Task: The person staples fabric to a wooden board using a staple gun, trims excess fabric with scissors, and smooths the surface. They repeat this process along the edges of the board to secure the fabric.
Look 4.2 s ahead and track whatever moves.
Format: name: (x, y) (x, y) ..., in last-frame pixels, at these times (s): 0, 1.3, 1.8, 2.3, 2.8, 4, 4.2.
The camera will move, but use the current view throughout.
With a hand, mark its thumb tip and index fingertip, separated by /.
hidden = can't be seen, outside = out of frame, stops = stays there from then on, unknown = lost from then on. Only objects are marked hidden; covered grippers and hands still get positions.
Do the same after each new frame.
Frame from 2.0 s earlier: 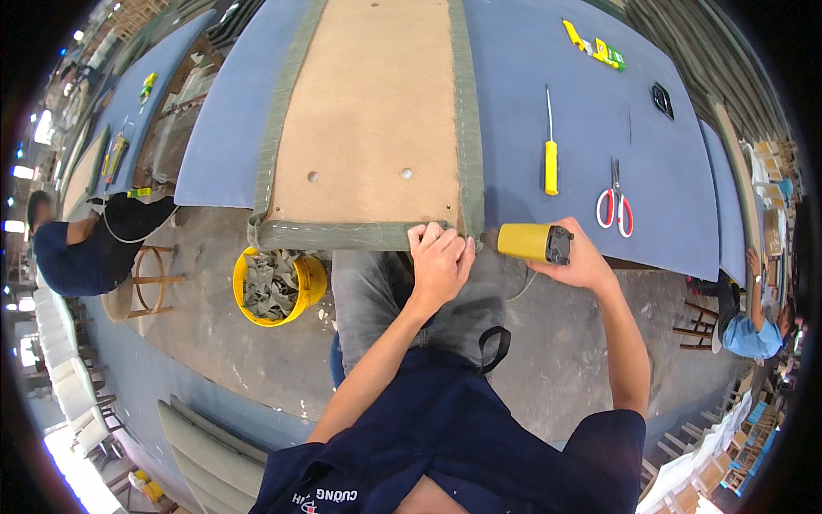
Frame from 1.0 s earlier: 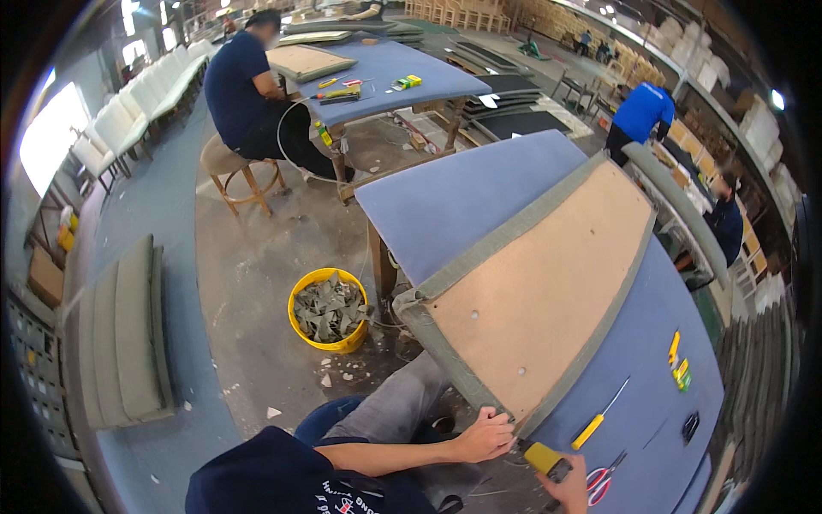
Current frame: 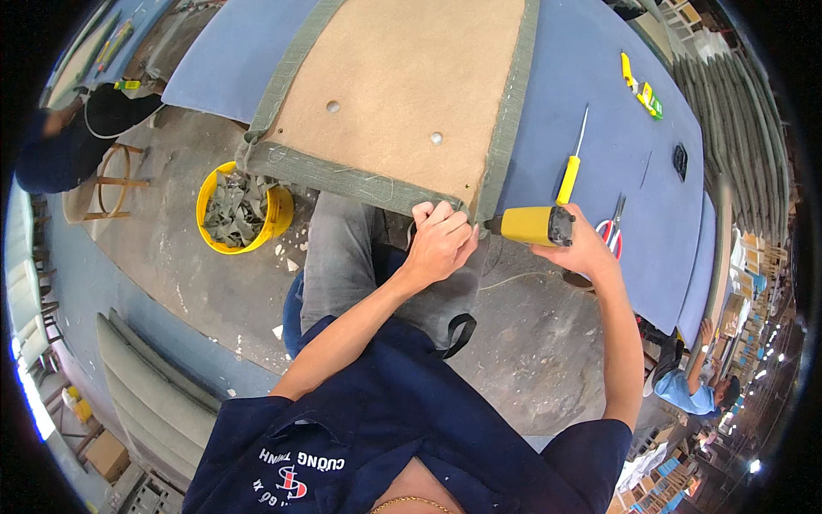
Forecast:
yellow and black pneumatic staple gun: (536, 226) (526, 216) (544, 187) (631, 200) (530, 225) (534, 248) (521, 243)
left hand: (475, 230)/(460, 243) (472, 232)/(457, 245) (467, 229)/(448, 241) (461, 233)/(439, 244) (468, 230)/(452, 241) stops
right hand: (531, 251)/(549, 209) (527, 237)/(544, 205) (540, 214)/(563, 192) (625, 218)/(637, 213) (526, 251)/(544, 224) (526, 270)/(541, 239) (522, 268)/(538, 233)

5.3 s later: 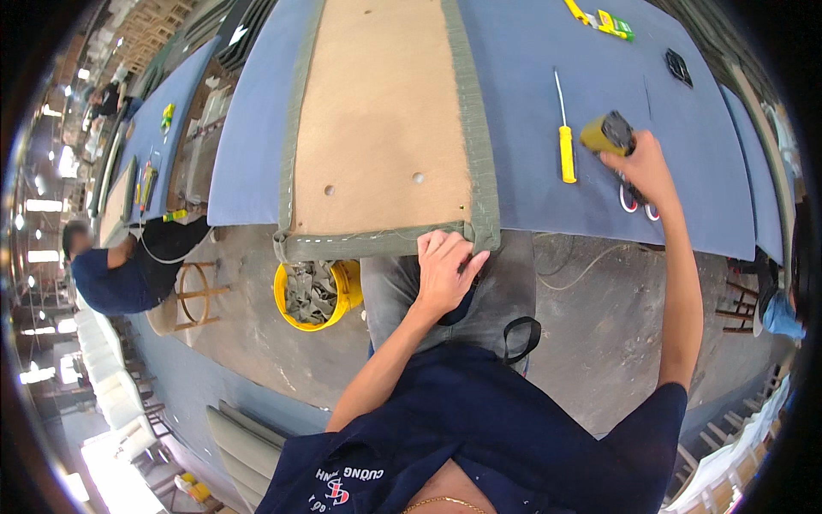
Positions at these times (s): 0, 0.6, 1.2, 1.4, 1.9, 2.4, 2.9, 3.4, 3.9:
yellow and black pneumatic staple gun: (608, 135) (612, 144) (612, 144) (612, 144) (611, 135) (648, 131) (577, 283) (556, 267) (551, 269)
long yellow-handled screwdriver: (566, 143) (566, 146) (591, 221) (593, 196) (545, 144) stops
left hand: (485, 256)/(470, 254) (476, 239)/(494, 228) (533, 210)/(536, 199) (528, 208)/(527, 199) (547, 238)/(560, 190) (547, 228)/(549, 197) (544, 215)/(544, 202) (548, 213)/(545, 196) (544, 194)/(544, 180)
right hand: (605, 158)/(620, 142) (557, 157)/(562, 153) (588, 212)/(592, 210) (588, 187)/(595, 177) (608, 137)/(618, 115) (627, 141)/(629, 133) (561, 283)/(573, 284) (538, 275)/(547, 268) (532, 281)/(533, 267)

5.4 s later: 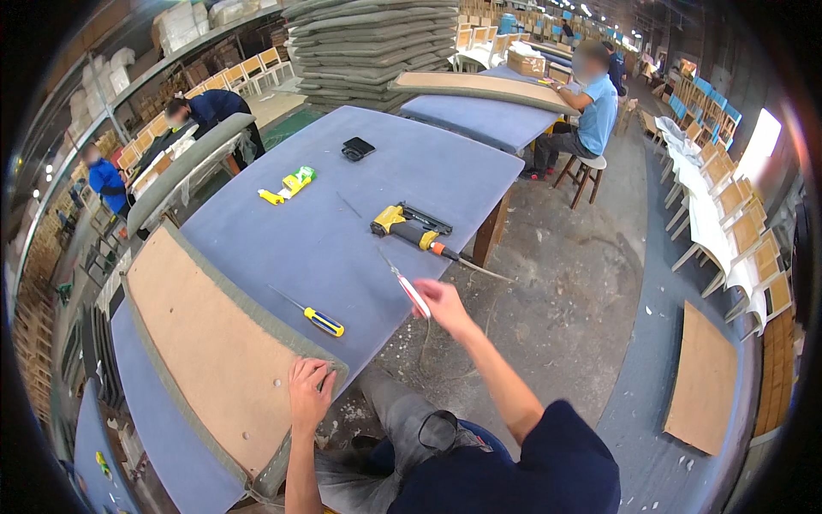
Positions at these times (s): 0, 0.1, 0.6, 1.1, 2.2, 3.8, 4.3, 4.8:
red and white handled scissors: (407, 288) (422, 327) (407, 368) (392, 344) (388, 351) (376, 274) stops
wooden board with green fabric edges: (203, 341) (203, 341) (203, 341) (203, 341) (203, 341) (211, 362) (212, 356) (214, 355)
left hand: (336, 376)/(331, 366) (337, 377)/(334, 369) (339, 372)/(335, 362) (343, 369)/(340, 361) (349, 367)/(345, 358) (238, 454)/(236, 460) (247, 439)/(248, 458) (245, 445)/(257, 468)
right hand: (414, 298)/(410, 286) (417, 334)/(414, 330) (396, 372)/(413, 363) (401, 361)/(391, 330) (390, 353)/(381, 337) (260, 296)/(264, 280) (266, 295)/(285, 287) (267, 298)/(284, 293)

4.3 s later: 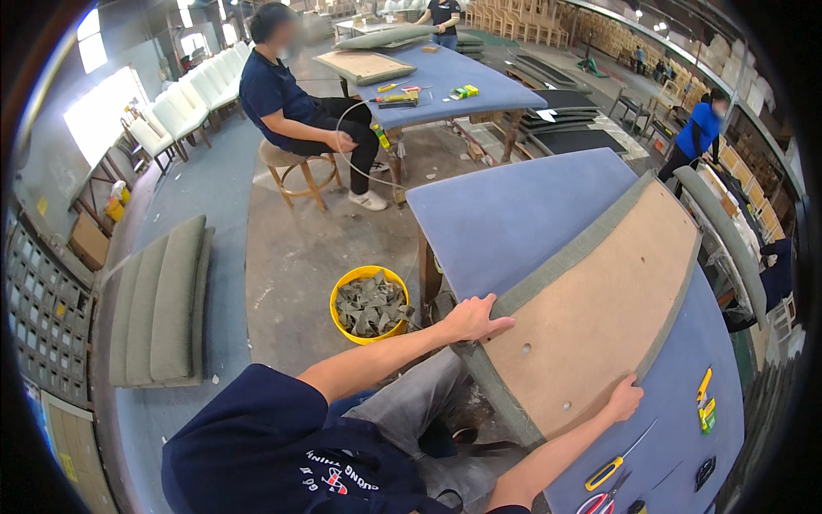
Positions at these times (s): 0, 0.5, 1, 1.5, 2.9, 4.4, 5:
long yellow-handled screwdriver: (610, 466) (610, 466) (610, 466) (617, 466) (641, 474) (571, 500) outside
wooden board with green fabric edges: (597, 302) (596, 300) (508, 272) (520, 278) (552, 285) (558, 289) (558, 289)
left hand: (513, 323)/(487, 306) (508, 320)/(474, 309) (433, 433)/(426, 433) (443, 447)/(456, 430) (545, 455)/(545, 444) (562, 479)/(567, 473) (563, 472)/(569, 462)
right hand: (634, 373)/(632, 390) (630, 373)/(627, 387) (592, 331)/(598, 335) (625, 439)/(638, 434) (626, 474)/(627, 476) (566, 478)/(560, 482) outside

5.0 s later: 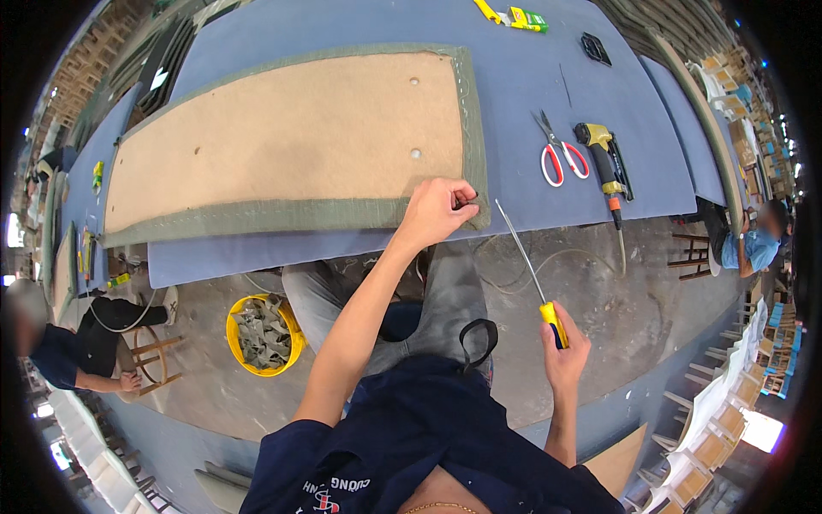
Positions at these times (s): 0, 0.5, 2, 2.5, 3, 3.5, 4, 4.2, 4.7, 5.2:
long yellow-handled screwdriver: (550, 315) (572, 314) hidden (579, 281) (579, 293) (594, 283) (596, 279) (557, 282) (565, 295) (583, 283)
left hand: (476, 211)/(469, 198) (479, 210)/(472, 198) (257, 216)/(246, 193) (255, 203)/(245, 186) (254, 162)/(239, 146) (251, 161)/(238, 145) (254, 164)/(242, 147) (249, 161)/(232, 141) (476, 209)/(458, 205) (473, 213)/(459, 212)
right hand: (547, 324)/(557, 303) (569, 330)/(575, 303) (605, 253)/(582, 245) (575, 300)/(580, 285) (578, 304)/(580, 279) (591, 294)/(592, 268) (587, 283)/(588, 262) (551, 289)/(557, 271) (561, 302)/(568, 285) (577, 293)/(582, 272)

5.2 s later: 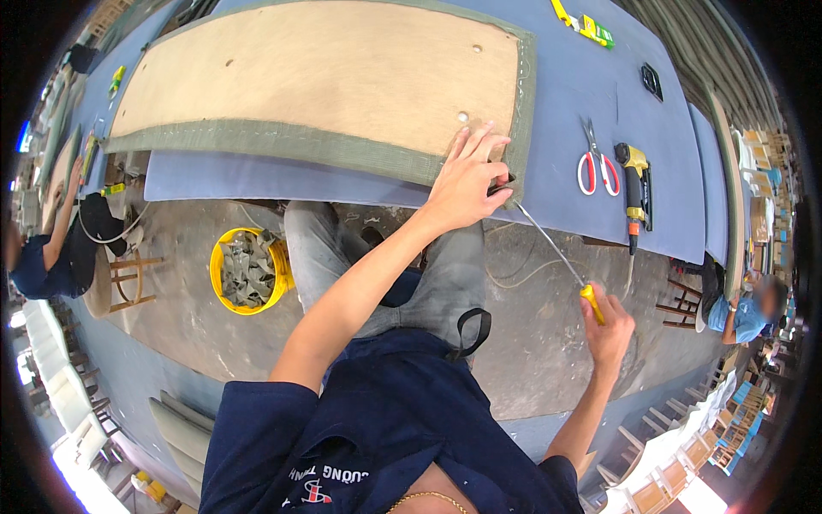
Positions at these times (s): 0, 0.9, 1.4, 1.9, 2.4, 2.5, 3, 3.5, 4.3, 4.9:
long yellow-handled screwdriver: (588, 294) (558, 296) (549, 301) hidden hidden hidden (560, 140) (553, 138) (552, 151) (552, 151)
left hand: (507, 192)/(494, 187) (509, 191)/(502, 185) (509, 188)/(503, 185) (512, 186)/(508, 182) (521, 177)/(516, 164) (527, 177)/(520, 165) (525, 188)/(517, 183) (527, 194)/(528, 184) (526, 197)/(530, 187) (519, 209)/(519, 198)
right hand: (584, 301)/(594, 282) (554, 295)/(559, 288) (544, 294)/(551, 288) (528, 250)/(512, 265) (575, 180)/(563, 171) (577, 162)/(576, 157) (566, 152)/(559, 136) (558, 162)/(552, 149) (527, 200)/(530, 194) (578, 201)/(586, 194)

